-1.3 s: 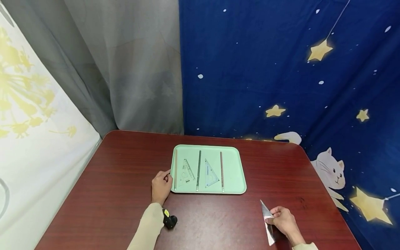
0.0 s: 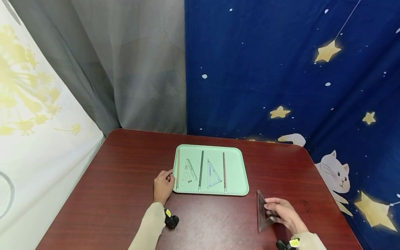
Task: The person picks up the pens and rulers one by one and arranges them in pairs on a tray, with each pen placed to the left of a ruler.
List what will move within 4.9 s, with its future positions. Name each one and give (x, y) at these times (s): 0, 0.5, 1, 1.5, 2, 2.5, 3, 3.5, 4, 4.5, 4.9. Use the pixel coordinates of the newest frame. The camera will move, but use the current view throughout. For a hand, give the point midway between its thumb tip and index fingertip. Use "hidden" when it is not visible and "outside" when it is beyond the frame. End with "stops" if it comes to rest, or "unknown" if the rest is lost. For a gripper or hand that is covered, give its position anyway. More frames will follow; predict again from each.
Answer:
translucent gray-green triangle ruler: (264, 213) (260, 207) (254, 200) (251, 195) (248, 191) (243, 183) (241, 180) (237, 175) stops
right hand: (261, 207) (256, 200) (251, 191) (248, 187) (245, 181) (241, 174) (240, 172) (236, 167) stops

